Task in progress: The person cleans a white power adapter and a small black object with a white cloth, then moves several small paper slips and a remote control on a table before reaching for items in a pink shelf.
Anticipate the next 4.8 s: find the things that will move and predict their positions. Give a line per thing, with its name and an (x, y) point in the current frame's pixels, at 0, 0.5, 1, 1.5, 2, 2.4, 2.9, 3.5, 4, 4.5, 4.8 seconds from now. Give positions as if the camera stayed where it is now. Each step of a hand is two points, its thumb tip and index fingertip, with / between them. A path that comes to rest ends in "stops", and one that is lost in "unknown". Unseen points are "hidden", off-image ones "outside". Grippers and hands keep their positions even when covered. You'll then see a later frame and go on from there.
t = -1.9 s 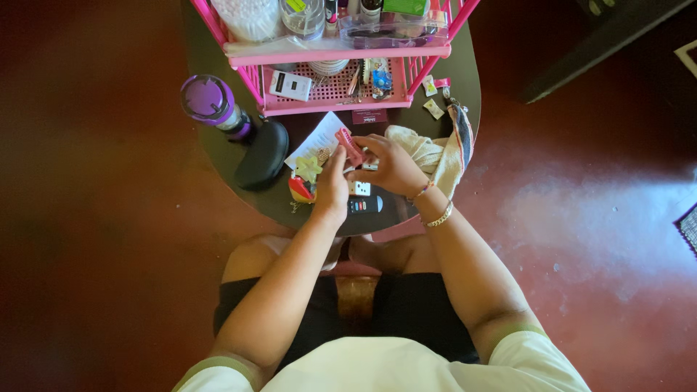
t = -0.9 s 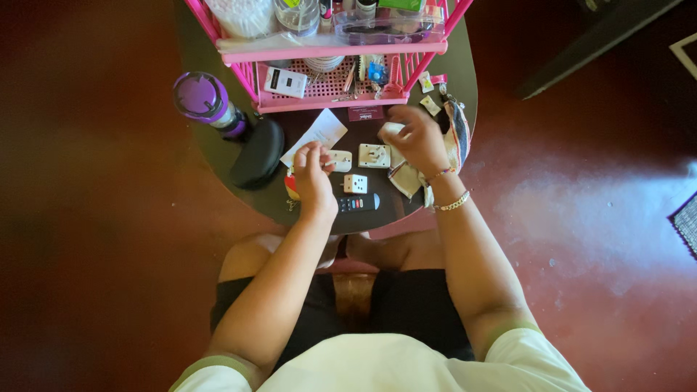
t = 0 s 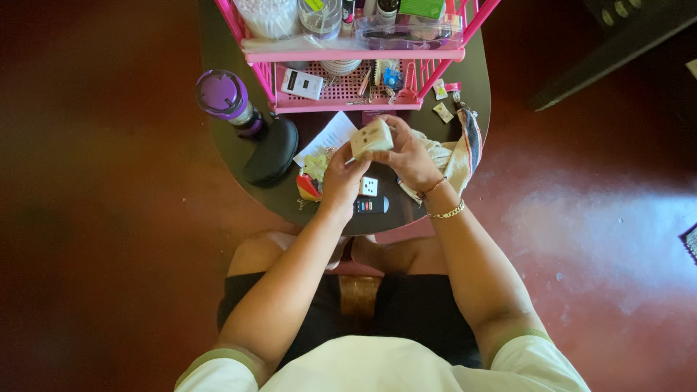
large square white power adapter: (371, 139) (365, 126) (341, 84) (362, 81) stops
white and orange cube adapter: (368, 186) (368, 186) (368, 186) (368, 186) (367, 172) (362, 151) (394, 113) (396, 78) stops
rounded white and yellow adapter: (351, 163) (351, 163) (351, 163) (351, 163) (351, 163) (351, 163) (351, 163) (351, 163) (353, 166) (353, 148) (375, 118)
left hand: (370, 154)/(363, 138) (335, 144)/(334, 142) (327, 142)/(330, 143) (308, 138)/(309, 138) (322, 143)/(325, 142) (361, 150)/(358, 139) (339, 142)/(343, 144) (324, 146)/(327, 145) (327, 147)/(330, 146) (339, 145)/(343, 142) (337, 143)/(341, 140)
right hand: (373, 155)/(377, 119) (367, 140)/(372, 115) (352, 92)/(337, 74) (381, 169)/(384, 146) (363, 185)/(367, 162) (368, 164)/(369, 136) (389, 121)/(397, 100) (360, 185)/(367, 153) (356, 177)/(357, 156) (351, 161)/(361, 142) (367, 133)/(385, 117)

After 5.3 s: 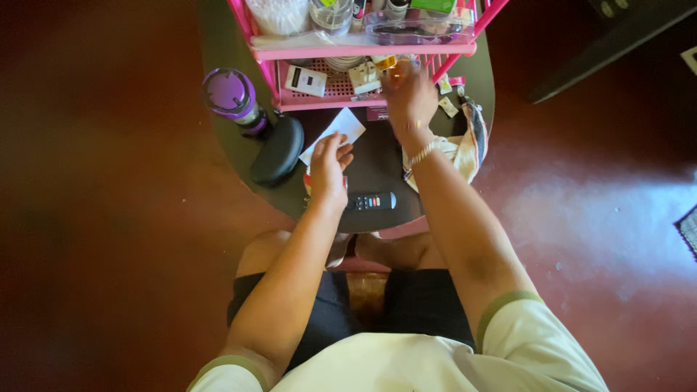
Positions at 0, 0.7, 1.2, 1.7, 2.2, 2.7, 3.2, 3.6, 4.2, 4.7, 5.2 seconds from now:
black remote control: (371, 201) (359, 201) (397, 187) (344, 132) (294, 76) (289, 68) (292, 63) (288, 66) (288, 66) (281, 70) (285, 84)
left hand: (335, 135)/(340, 134) (333, 140)/(336, 142) (339, 142)/(343, 146) (304, 140)/(308, 139) (291, 138)/(297, 137) (287, 142)/(296, 140) (293, 137)/(300, 137) (293, 138)/(301, 139) (297, 140)/(305, 140) stops
right hand: (381, 79)/(399, 73) (371, 212)/(364, 190) (401, 190)/(399, 180) (354, 143)/(344, 132) (296, 87)/(297, 76) (288, 83)/(295, 78) (297, 76)/(307, 66) (295, 72)/(299, 62) (285, 64)/(295, 72) (290, 78)/(290, 74) (291, 96)/(295, 72)

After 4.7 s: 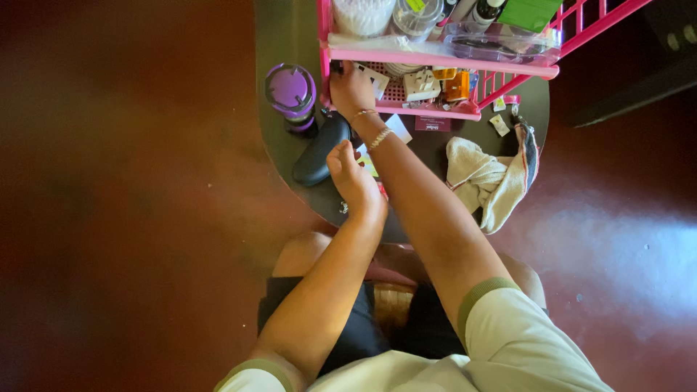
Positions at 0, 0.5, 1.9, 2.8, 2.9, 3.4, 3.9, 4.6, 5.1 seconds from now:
black remote control: (335, 70) (337, 87) stops
white card of colorful hair clips: (395, 132) (395, 132) (395, 132) (408, 151) (415, 155) (413, 156) (415, 135) (430, 143) (436, 154)
left hand: (345, 145)/(350, 143) (347, 145)/(352, 143) (355, 149)/(347, 137) (378, 172)/(373, 148) (382, 173)/(383, 148) (392, 173)/(386, 149) (391, 145)/(377, 130) (415, 166)/(406, 150) (392, 162)/(401, 145)
right hand: (339, 77)/(337, 72) (336, 96)/(344, 72) (409, 186)/(415, 163) (396, 188)/(398, 172) (399, 186)/(405, 175) (409, 180)/(420, 165) (446, 162)/(433, 162) (454, 156)/(449, 162) (464, 148)/(433, 164)

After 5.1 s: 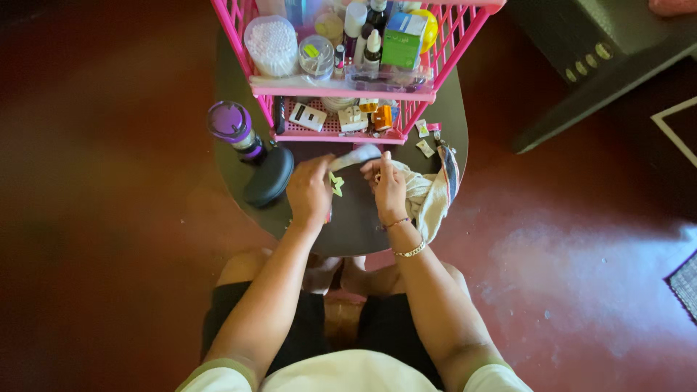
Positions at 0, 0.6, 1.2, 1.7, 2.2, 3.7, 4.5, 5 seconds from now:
white card of colorful hair clips: (354, 158) (343, 119) (351, 110) stops
pale yellow star hair claw: (335, 184) (335, 184) (335, 184) (335, 184) (335, 184) (335, 184) (357, 162) (358, 162)
left hand: (325, 169)/(328, 154) (318, 128)/(318, 119) (333, 112)/(341, 97) (339, 114)/(344, 105) (359, 187)/(356, 161) (337, 175)/(333, 164) (352, 172)/(342, 162) (361, 177)/(354, 163)
right hand: (388, 154)/(366, 170) (385, 154)/(368, 166) (374, 155)/(361, 166) (371, 165)/(372, 157) (358, 165)/(368, 164) (349, 185)/(343, 167) (355, 170)/(366, 162) (363, 174)/(370, 160)

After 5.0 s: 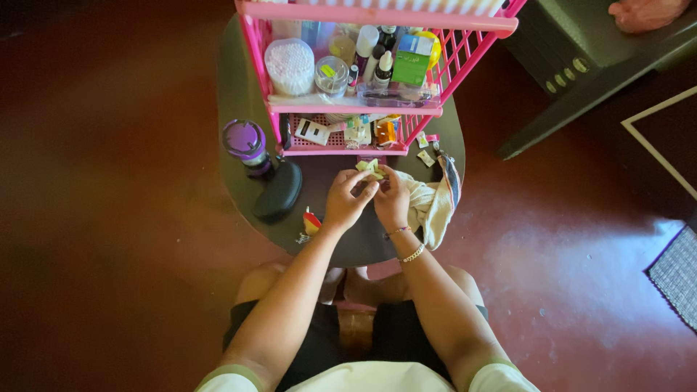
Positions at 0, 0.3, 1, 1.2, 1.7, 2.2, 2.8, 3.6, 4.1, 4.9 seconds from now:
pale yellow star hair claw: (370, 170) (375, 174) (382, 133) (382, 129) (386, 134) stops
small red and yellow toy bottle: (313, 223) (313, 223) (313, 223) (313, 223) (313, 223) (337, 216) (347, 176) (330, 130) (333, 128) (338, 135)
left hand: (375, 185)/(366, 172) (361, 172)/(357, 171) (352, 163)/(350, 167) (350, 163)/(349, 167) (324, 151)/(329, 157) (336, 163)/(335, 166) (356, 180)/(336, 166) (350, 138)/(327, 117) (355, 141)/(328, 115) (336, 139)/(349, 117)
right hand: (373, 182)/(380, 168) (376, 179)/(387, 168) (384, 131)/(396, 127) (380, 129)/(395, 122) (346, 229)/(348, 203) (345, 228)/(348, 212) (356, 200)/(366, 176) (354, 202)/(357, 191) stops

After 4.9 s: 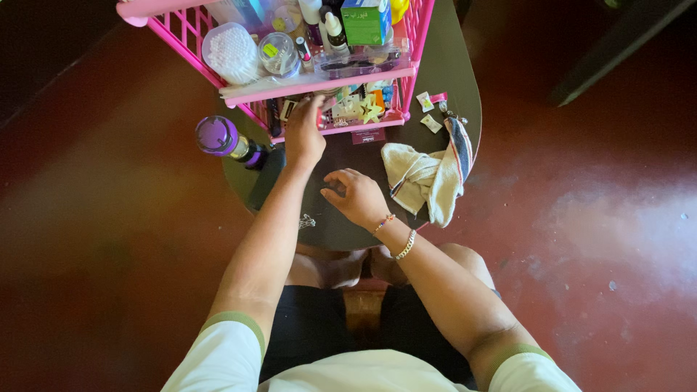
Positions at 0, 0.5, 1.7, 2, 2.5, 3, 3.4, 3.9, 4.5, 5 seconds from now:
small silver trinket: (307, 221) (307, 221) (307, 221) (307, 221) (307, 221) (307, 221) (307, 221) (313, 218) (321, 214) hidden
left hand: (314, 122)/(321, 97) (317, 128)/(320, 107) (338, 121)/(332, 97) (341, 118)/(323, 94) (336, 125)/(315, 104) (331, 116)/(318, 91) (323, 127)/(305, 104) (302, 159)/(305, 160) (351, 160)/(351, 165) (344, 158)/(344, 162)
right hand: (325, 194)/(328, 180) (325, 192)/(329, 180) (322, 196)/(326, 182) (322, 196)/(326, 182) (322, 197)/(325, 184) (321, 198)/(326, 185) (323, 197)/(328, 183) (321, 217)/(321, 210) (320, 230)/(313, 219) (328, 211)/(327, 199)

